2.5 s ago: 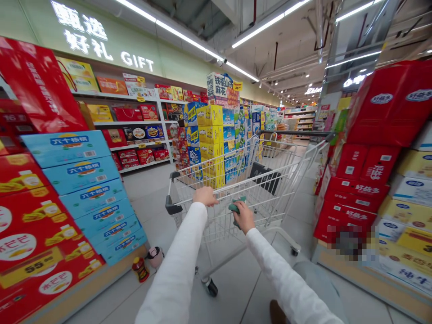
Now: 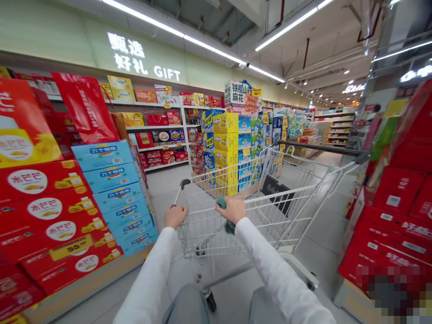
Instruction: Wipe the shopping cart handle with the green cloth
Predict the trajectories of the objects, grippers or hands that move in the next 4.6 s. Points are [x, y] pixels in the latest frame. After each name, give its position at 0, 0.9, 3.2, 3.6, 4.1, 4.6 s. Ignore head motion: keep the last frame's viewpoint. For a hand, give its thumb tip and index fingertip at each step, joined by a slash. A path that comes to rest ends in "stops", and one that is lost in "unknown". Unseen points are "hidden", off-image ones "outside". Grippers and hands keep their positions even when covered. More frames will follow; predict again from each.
white wire shopping cart: [251, 207] [241, 204] [243, 210] [243, 209] [242, 211] [239, 211]
green cloth: [226, 214] [214, 206] [288, 203] [288, 201] [273, 205] [200, 218]
left hand: [186, 209]/[186, 217] [179, 201]/[181, 206] [182, 209]/[180, 217] stops
right hand: [218, 205]/[224, 206] [207, 197]/[213, 200] [281, 187]/[289, 194] [283, 188]/[289, 194] [266, 192]/[273, 198] [192, 208]/[199, 210]

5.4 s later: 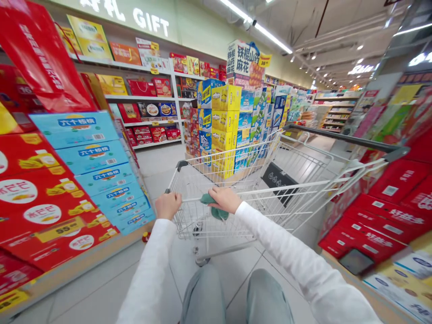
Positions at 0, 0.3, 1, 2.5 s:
white wire shopping cart: [248, 198] [247, 198] [245, 198] [238, 192]
green cloth: [216, 207] [227, 207] [288, 196] [284, 188]
left hand: [177, 195]/[176, 200] [177, 194]/[178, 200] [178, 193]/[176, 199] [183, 174]/[179, 180]
right hand: [209, 206]/[212, 197] [223, 205]/[224, 195] [288, 192]/[288, 186] [289, 184]/[287, 178]

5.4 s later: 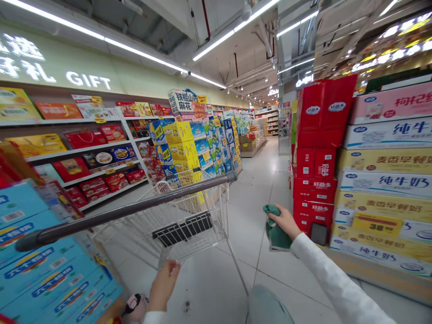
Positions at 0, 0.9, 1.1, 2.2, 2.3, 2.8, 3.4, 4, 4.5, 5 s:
white wire shopping cart: [179, 223] [164, 229] [161, 231] [194, 233] [195, 231] [202, 236] [214, 231] [217, 222] [205, 225] [197, 233]
green cloth: [277, 229] [179, 209] [181, 218] [208, 242] [209, 241] [220, 246] [220, 235] [217, 228] [203, 233] [184, 246]
left hand: [179, 262]/[178, 264] [168, 217]/[166, 216] [166, 222]/[161, 221] [184, 227]/[173, 229] [185, 226]/[174, 229] [196, 233]/[185, 235] [202, 229]/[188, 231] [200, 219]/[189, 219] [186, 225]/[174, 226] [164, 240]/[151, 242]
right hand: [269, 214]/[267, 207] [182, 212]/[173, 205] [178, 217]/[171, 208] [205, 236]/[193, 212] [206, 236]/[194, 212] [216, 240]/[204, 217] [213, 231]/[209, 217] [210, 222]/[208, 209] [196, 227]/[196, 215] [177, 242]/[177, 227]

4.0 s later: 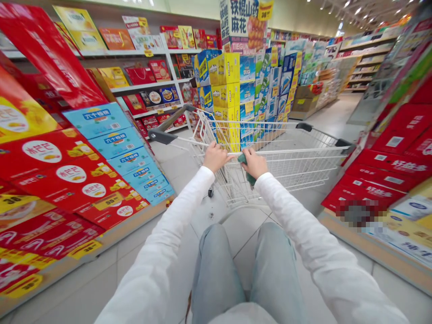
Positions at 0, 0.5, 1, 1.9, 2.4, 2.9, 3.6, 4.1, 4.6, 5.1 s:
white wire shopping cart: [250, 164] [238, 163] [230, 167] [226, 172] [227, 170] [225, 173] [233, 166] [236, 160] stops
green cloth: [247, 169] [235, 169] [218, 173] [218, 171] [216, 167] [199, 168] [221, 162] [242, 158] [232, 158] [244, 156]
left hand: [236, 157]/[225, 155] [222, 158]/[212, 157] [204, 163]/[195, 163] [193, 167]/[183, 168] [193, 167]/[184, 169] [180, 170]/[172, 172] [197, 162]/[189, 163] [205, 155]/[197, 157] [205, 153]/[198, 154] [208, 154]/[200, 155]
right hand: [242, 163]/[243, 152] [230, 163]/[231, 154] [213, 169]/[214, 159] [211, 155]/[213, 145] [208, 159]/[215, 157] [190, 162]/[199, 160] [211, 154]/[218, 154] [234, 148]/[240, 149] [224, 146]/[228, 147] [239, 144]/[243, 149]

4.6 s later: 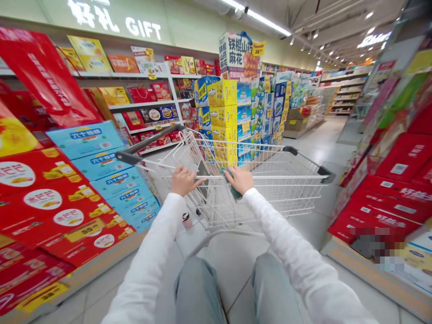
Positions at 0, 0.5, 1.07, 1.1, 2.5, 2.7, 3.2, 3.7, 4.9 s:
green cloth: [234, 184] [246, 182] [249, 181] [248, 181] [231, 187] [232, 186] [230, 185] [261, 185] [316, 181]
left hand: [204, 179]/[195, 179] [206, 180]/[198, 180] [209, 177]/[200, 178] [209, 177]/[200, 178] [190, 181]/[181, 183] [189, 181]/[181, 183] [203, 179]/[194, 180] [206, 172]/[198, 176] [217, 172]/[211, 176]
right hand: [225, 171]/[228, 172] [240, 169]/[245, 173] [242, 168]/[245, 171] [242, 168]/[245, 171] [225, 175]/[230, 177] [223, 175]/[229, 176] [223, 170]/[227, 173] [255, 170]/[260, 175] [305, 168]/[310, 169]

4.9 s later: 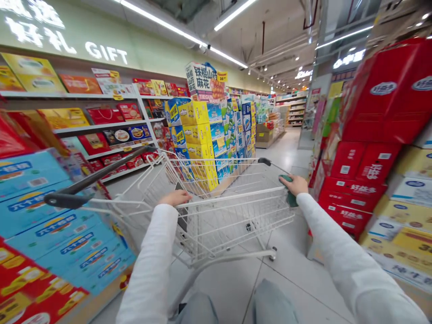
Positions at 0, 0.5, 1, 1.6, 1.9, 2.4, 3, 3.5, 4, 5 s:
green cloth: [290, 191] [281, 192] [267, 194] [272, 196] [261, 194] [257, 195] [245, 200] [234, 204] [225, 206] [214, 208]
left hand: [194, 198]/[187, 202] [189, 200]/[187, 203] [188, 199]/[187, 202] [198, 212]/[197, 211] [197, 213]/[197, 213] [199, 212]/[199, 215] stops
right hand: [278, 179]/[283, 180] [275, 179]/[278, 183] [261, 182]/[265, 187] [257, 184]/[263, 185] [251, 183]/[256, 186] [246, 183]/[251, 186] [233, 185]/[240, 187] [218, 192]/[225, 192] [206, 195]/[214, 195] [196, 194]/[204, 193]

